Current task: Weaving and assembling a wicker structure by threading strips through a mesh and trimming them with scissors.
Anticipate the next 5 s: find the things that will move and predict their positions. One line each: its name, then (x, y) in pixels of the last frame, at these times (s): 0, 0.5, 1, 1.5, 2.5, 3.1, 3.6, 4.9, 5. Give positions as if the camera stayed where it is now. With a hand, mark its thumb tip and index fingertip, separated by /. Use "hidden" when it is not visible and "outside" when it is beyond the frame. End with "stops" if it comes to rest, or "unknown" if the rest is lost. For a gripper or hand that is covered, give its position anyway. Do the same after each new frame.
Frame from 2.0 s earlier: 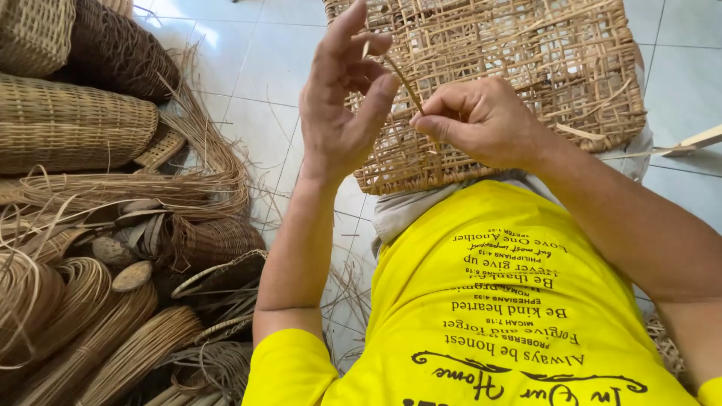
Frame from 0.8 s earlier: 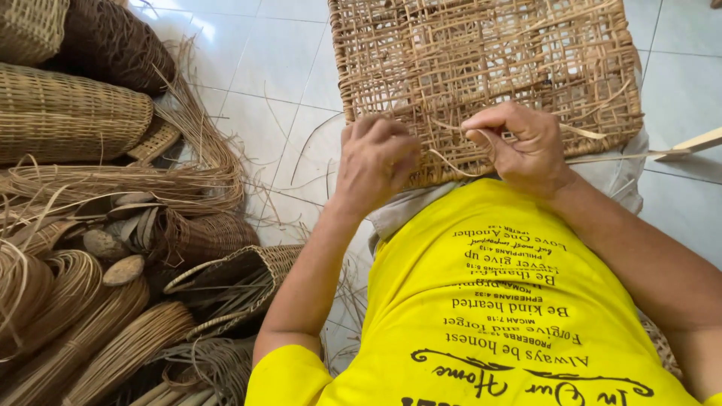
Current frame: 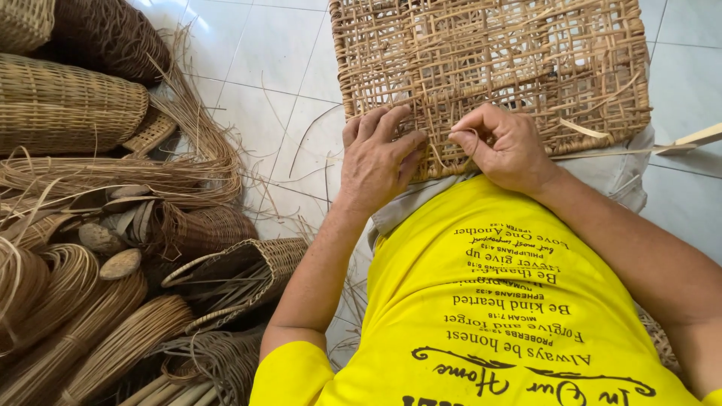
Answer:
thin rattan weaving strip: (465, 156) (459, 154) (455, 183) (466, 134) (435, 177) (444, 209) (445, 208) (429, 152) (405, 97)
left hand: (420, 151)/(420, 138) (419, 155)/(423, 146) (420, 156)/(421, 137) (417, 155)/(430, 140) (416, 156)/(428, 158) (413, 157)/(427, 158) (412, 150)/(419, 145) (398, 92)/(398, 98) (390, 81)/(389, 85)
right hand: (456, 132)/(455, 131) (444, 132)/(443, 130) (449, 147)/(449, 143) (448, 129)/(449, 125) (445, 154)/(445, 151) (443, 167)/(449, 167) (438, 171)/(453, 174) (433, 149)/(437, 150) (433, 148)/(434, 152)

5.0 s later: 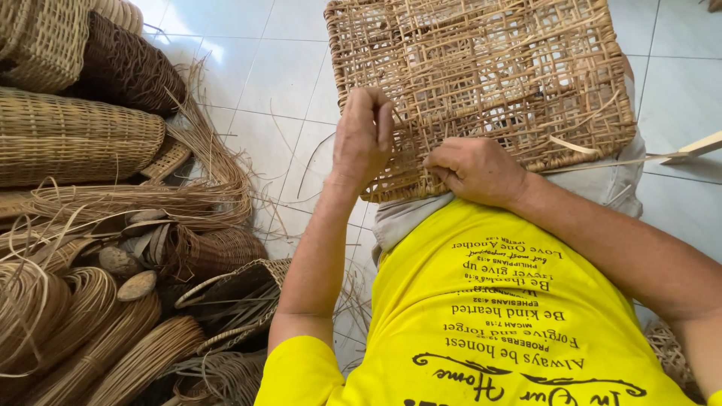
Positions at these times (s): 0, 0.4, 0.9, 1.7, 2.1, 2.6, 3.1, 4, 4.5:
thin rattan weaving strip: (400, 120) (376, 87) (392, 65) (390, 129) (394, 109) (407, 94) (424, 63) (390, 89) (407, 96)
left hand: (386, 106)/(385, 109) (337, 50)/(343, 54) (357, 10)/(357, 14) (429, 180)/(372, 125) (422, 166)/(373, 120) (425, 175)/(379, 119) (420, 180)/(387, 120) (420, 182)/(423, 159) (419, 182)/(418, 170)
right hand: (430, 166)/(431, 169) (426, 177)/(425, 172) (414, 146)/(410, 140) (400, 138)/(412, 137) (399, 130)/(430, 130) (406, 102)/(424, 115) (414, 61)/(413, 59) (384, 75)/(379, 68) (410, 84)/(408, 87)

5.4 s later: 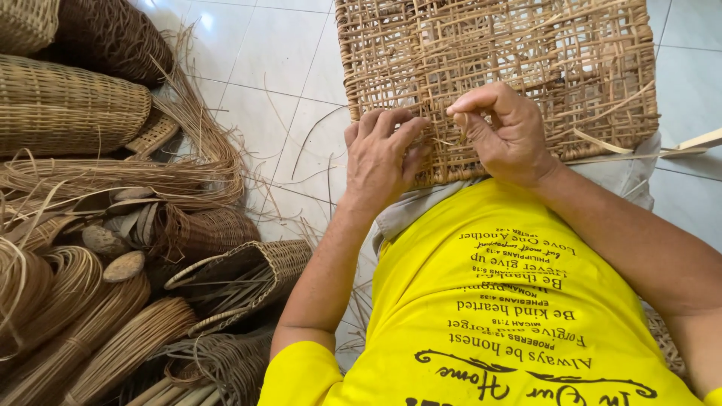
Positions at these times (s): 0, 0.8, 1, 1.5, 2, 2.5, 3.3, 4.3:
thin rattan weaving strip: (453, 138) (453, 162) (457, 168) (458, 152) (457, 156) (453, 159) (456, 147) (463, 136)
left hand: (425, 146)/(426, 122) (424, 125)/(422, 122) (425, 127)/(420, 121) (421, 135)/(418, 138) (423, 134)/(420, 134) (424, 134)/(423, 132) (418, 141)/(416, 140) (414, 132)/(413, 121)
right hand: (456, 110)/(455, 106) (444, 139)/(439, 138) (454, 137)/(446, 139) (459, 130)/(456, 128) (455, 129)/(453, 130) (453, 134)/(452, 135) (454, 126)/(454, 127) (450, 119)/(450, 121)

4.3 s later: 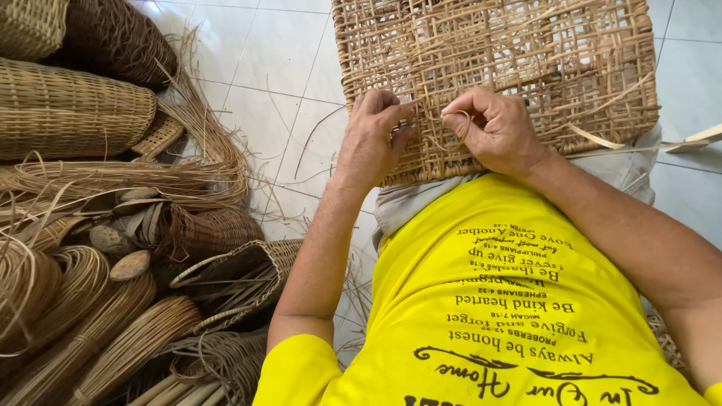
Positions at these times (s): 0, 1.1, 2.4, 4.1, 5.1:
thin rattan weaving strip: (460, 131) (434, 167) (432, 169) hidden (411, 68)
right hand: (446, 114)/(446, 116) (428, 133)/(436, 137) (429, 139)/(439, 142) (440, 119)/(431, 110) (403, 76)/(399, 85)

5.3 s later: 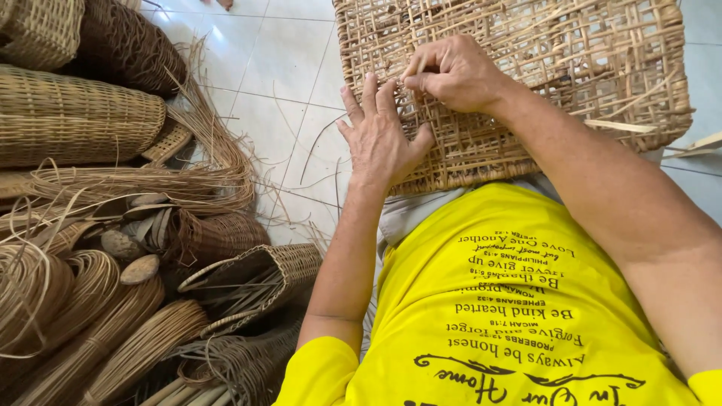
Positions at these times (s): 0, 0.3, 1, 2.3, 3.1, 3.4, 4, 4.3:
thin rattan weaving strip: (420, 70) (427, 40) (421, 38) (412, 37) (433, 67) (445, 76) (441, 81) (451, 86)
rectangular woven wicker mesh panel: (510, 74) (500, 70) (497, 69) stops
left hand: (424, 128)/(391, 84) (424, 128)/(390, 81) (425, 122)/(391, 77) (419, 118)/(399, 69) (431, 111)/(404, 63) (430, 111)/(404, 64) (431, 111)/(412, 67) (429, 111)/(412, 67)
right hand: (406, 81)/(408, 89) (409, 71)/(410, 76) (414, 55)/(405, 53) (409, 47)/(402, 40) (435, 66)/(435, 65) (439, 76)/(440, 74) (430, 81)/(434, 80) (437, 80)/(436, 81)

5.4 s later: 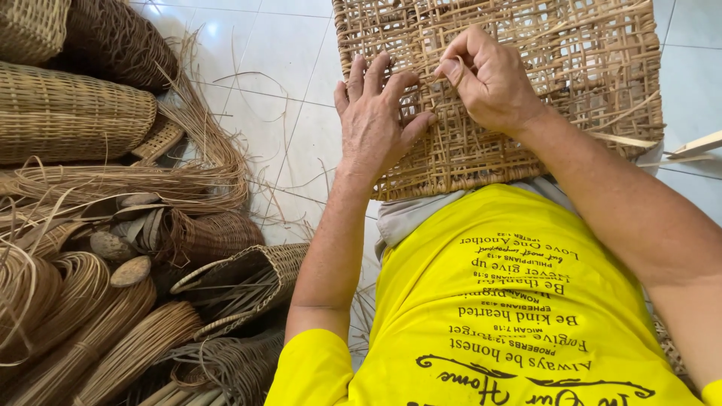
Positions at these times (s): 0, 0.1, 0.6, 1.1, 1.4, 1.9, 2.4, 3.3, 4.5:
thin rattan weaving strip: (456, 68) (454, 63) (440, 60) (460, 65) (443, 58) (433, 57) (418, 68) (413, 34) (435, 76)
left hand: (434, 115)/(414, 81) (434, 114)/(414, 80) (433, 115)/(415, 80) (435, 116)/(414, 81) (440, 120)/(421, 82) (430, 69)/(421, 62) (418, 37)/(408, 37) (412, 5)/(406, 20) (431, 46)/(432, 35)
right hand: (444, 61)/(449, 67) (444, 57)/(447, 64) (435, 49)/(435, 55) (449, 56)/(455, 61) (450, 22)/(445, 34) (448, 59)/(442, 50) (458, 134)/(442, 125) (463, 106)/(444, 93) (433, 80)/(427, 73)

